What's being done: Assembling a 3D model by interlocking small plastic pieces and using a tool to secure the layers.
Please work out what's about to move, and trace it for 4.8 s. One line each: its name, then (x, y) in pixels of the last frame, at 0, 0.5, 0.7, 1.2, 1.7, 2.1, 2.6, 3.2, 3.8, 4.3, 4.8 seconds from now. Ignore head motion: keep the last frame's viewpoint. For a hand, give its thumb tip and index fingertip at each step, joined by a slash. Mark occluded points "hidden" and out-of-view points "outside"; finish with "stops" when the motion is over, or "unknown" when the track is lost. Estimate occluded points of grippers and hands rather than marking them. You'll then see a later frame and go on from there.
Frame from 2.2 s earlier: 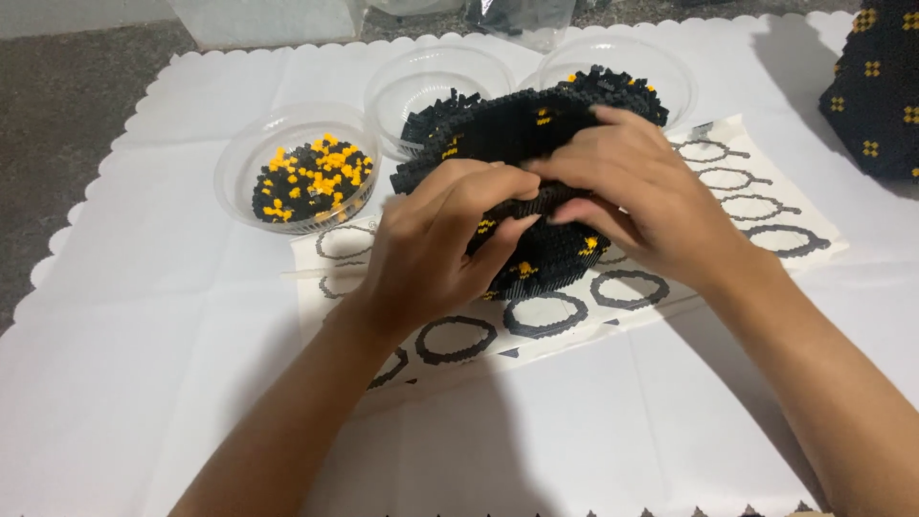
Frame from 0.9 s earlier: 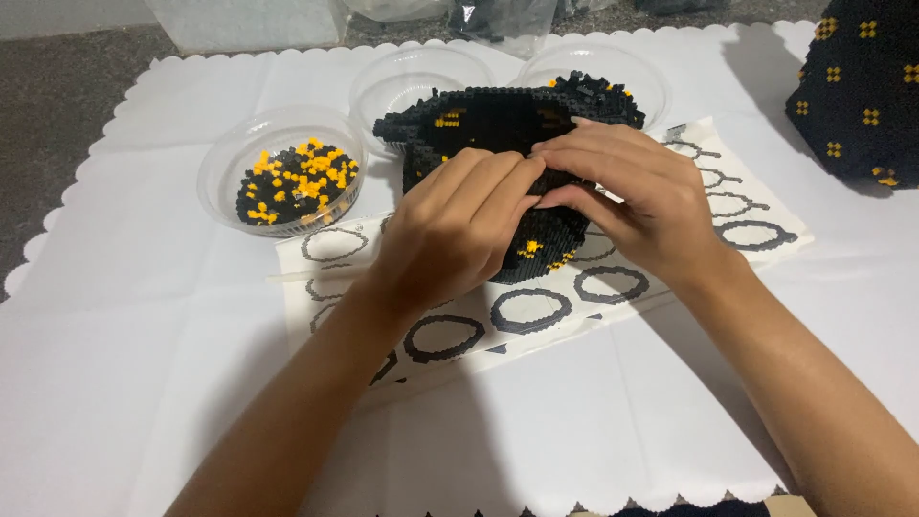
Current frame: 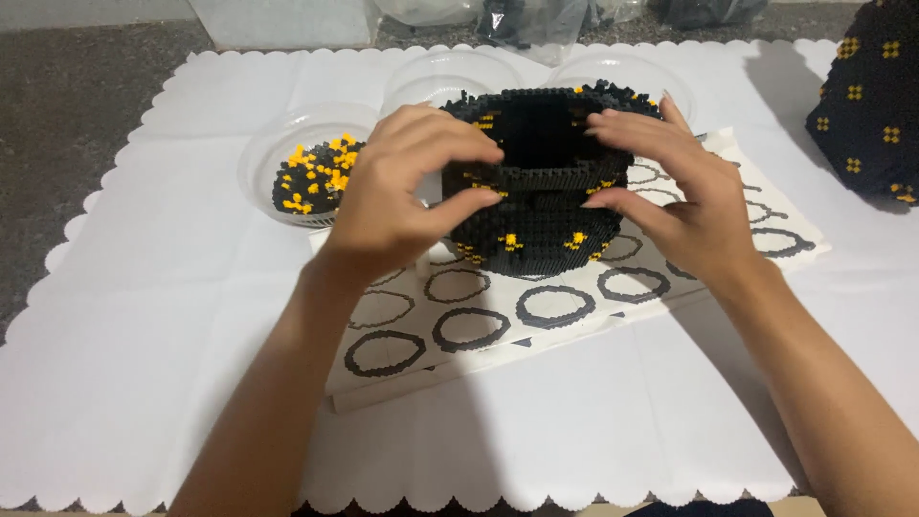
black and yellow brick model: (536, 180) (532, 181) (531, 185) (530, 191) (500, 197) (498, 189) (520, 228) (503, 228) (523, 230) stops
instruction sheet with ring diagrams: (560, 253) (560, 253) (560, 253) (550, 258) (567, 293) (571, 293) (575, 293) (571, 293) (586, 285) stops
left hand: (500, 191)/(497, 164) (517, 188)/(505, 171) (519, 193)/(510, 166) (528, 205)/(506, 190) (494, 215)/(476, 195) (491, 216)/(468, 191) (509, 256)/(491, 233) (495, 258)/(482, 232) (521, 263)/(496, 217) (517, 249)/(495, 249) (512, 250)/(489, 244)
right hand: (590, 203)/(600, 145) (592, 193)/(611, 140) (688, 132)/(676, 96) (678, 168)/(685, 234) (678, 207)/(712, 275) (699, 192)/(716, 264) (704, 186)/(714, 258) (707, 175)/(717, 254) (657, 191)/(659, 140) (856, 52)/(772, 78) outside/(816, 63)

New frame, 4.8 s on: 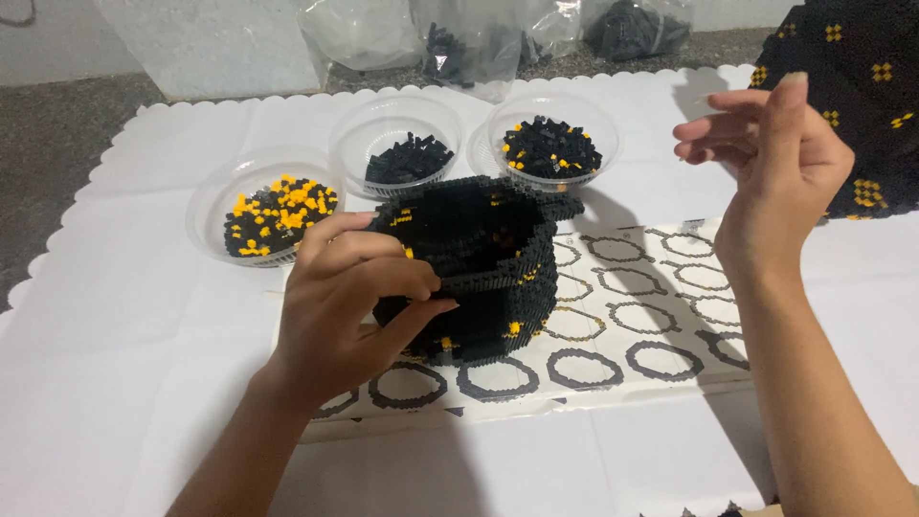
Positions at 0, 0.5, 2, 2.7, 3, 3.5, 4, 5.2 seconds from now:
left hand: (448, 294)/(423, 293) (448, 292)/(421, 314) (270, 241)/(300, 217) (405, 167)/(418, 156) (400, 191)/(413, 176) (406, 153)/(409, 137) (395, 116)/(394, 105) (434, 276)/(438, 255)
right hand: (793, 82)/(709, 107) (816, 73)/(722, 103) (639, 131)/(616, 147) (596, 193)/(579, 168) (630, 155)/(625, 138) (626, 155)/(620, 141) (613, 165)/(606, 155) (512, 290)/(509, 231)

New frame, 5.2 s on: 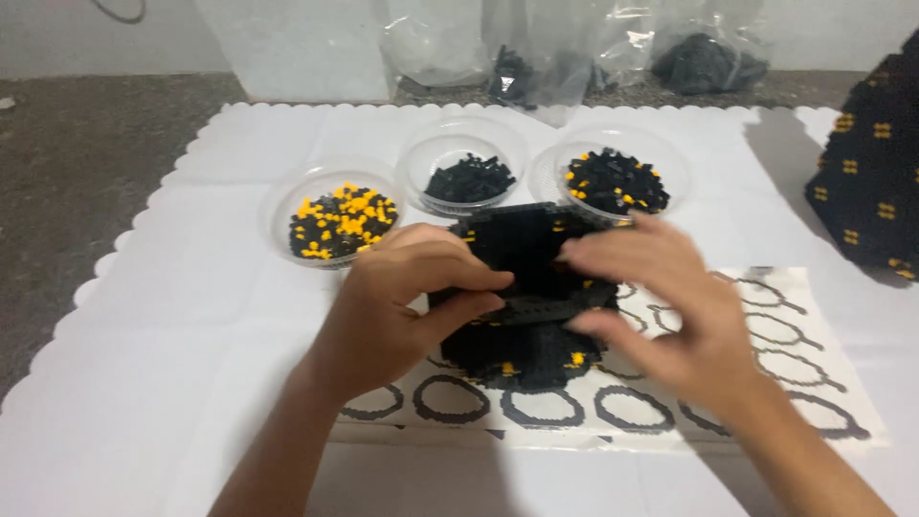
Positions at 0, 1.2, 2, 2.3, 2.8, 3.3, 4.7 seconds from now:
black and yellow brick model: (526, 294) (557, 315) stops
left hand: (499, 299)/(507, 280) (513, 360)/(509, 359) (509, 366)/(505, 361) (511, 367)/(507, 363) (510, 363)/(505, 368) (506, 357)/(499, 366) (492, 350)/(510, 358)
right hand: (574, 321)/(579, 263) (539, 380)/(555, 358) stops

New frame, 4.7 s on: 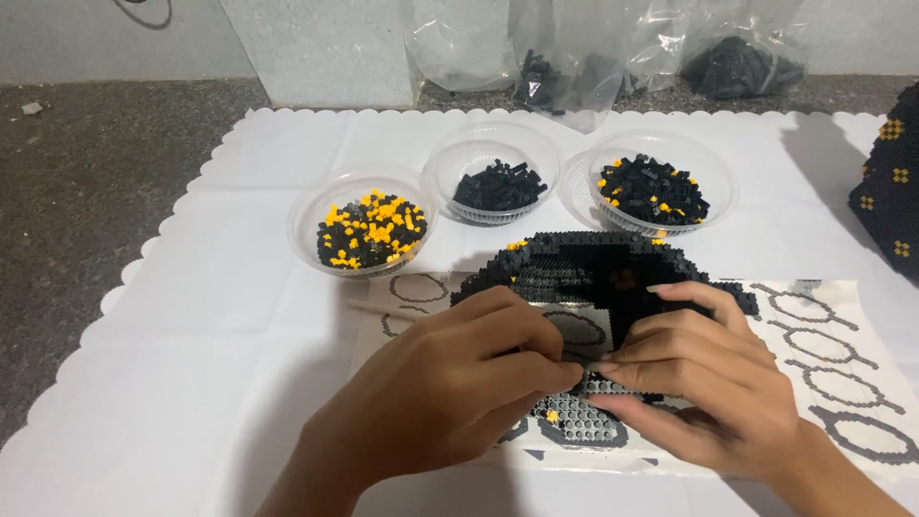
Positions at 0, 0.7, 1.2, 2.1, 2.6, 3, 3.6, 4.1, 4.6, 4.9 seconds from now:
black and yellow brick model: (603, 330) (604, 330) (604, 330) (592, 320) (590, 318) (593, 317) (591, 316) (589, 315) (586, 314) (595, 314)
left hand: (551, 372)/(570, 381) (550, 372)/(568, 383) (551, 375)/(562, 381) (554, 362)/(565, 364) (572, 354)/(584, 335) (573, 340)/(589, 330) (570, 342)/(577, 320) (558, 341)/(579, 290) (552, 334)/(562, 311) (572, 343)/(557, 305)
right hand: (589, 402)/(607, 374) (588, 403)/(609, 376) (589, 402)/(607, 374) (597, 401)/(643, 282) (593, 377)/(628, 282) (591, 367)/(626, 275) (590, 364)/(620, 277) (592, 360)/(617, 274) (594, 357)/(616, 277) (612, 357)/(630, 276)

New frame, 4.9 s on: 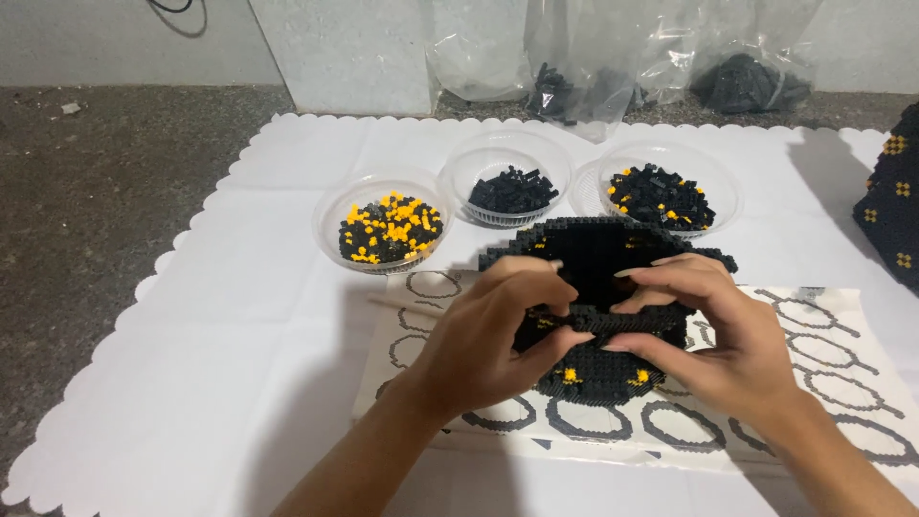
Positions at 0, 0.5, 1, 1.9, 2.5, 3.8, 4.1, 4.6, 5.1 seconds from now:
left hand: (581, 332)/(568, 296) (583, 330)/(577, 301) (600, 336)/(601, 311) (581, 336)/(583, 309) (591, 340)/(574, 308) (563, 329)/(570, 288) (575, 344)/(590, 311) (539, 296)/(538, 269) (420, 210)/(418, 208)
right hand: (618, 350)/(637, 273) (617, 349)/(634, 280) (781, 208)/(753, 215) (717, 254)/(695, 254) (723, 254)/(699, 251) (737, 238)/(704, 245) (727, 261)/(693, 218) (693, 272)/(676, 235) (702, 269)/(677, 231)

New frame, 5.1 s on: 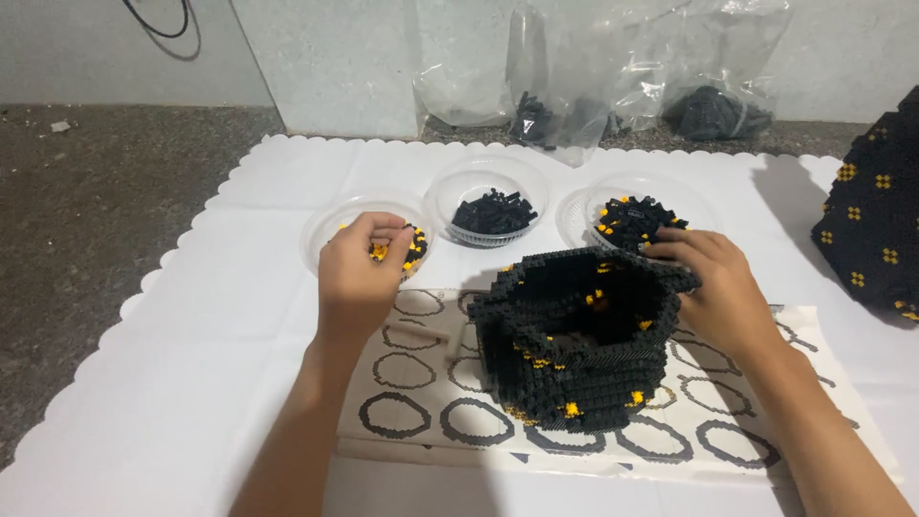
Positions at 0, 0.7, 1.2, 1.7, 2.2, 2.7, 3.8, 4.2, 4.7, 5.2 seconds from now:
small black plastic piece: hidden hidden hidden hidden hidden hidden hidden hidden (683, 227) (672, 199)
left hand: (405, 232)/(403, 230) (414, 239)/(411, 235) (416, 239)/(414, 236) (419, 240)/(416, 236) (421, 240)/(416, 235) (428, 242)/(421, 232) (463, 249)/(463, 243) (463, 247)/(465, 243) (462, 251)/(463, 245) (484, 260)/(482, 243)
right hand: (673, 287)/(649, 252) (680, 298)/(656, 263) (689, 291)/(662, 267) (693, 278)/(681, 255) (697, 232)/(680, 210) (681, 231)/(659, 208) (711, 225)/(671, 224) (698, 242)/(675, 232) (692, 228)/(679, 226) (689, 201)/(675, 183)

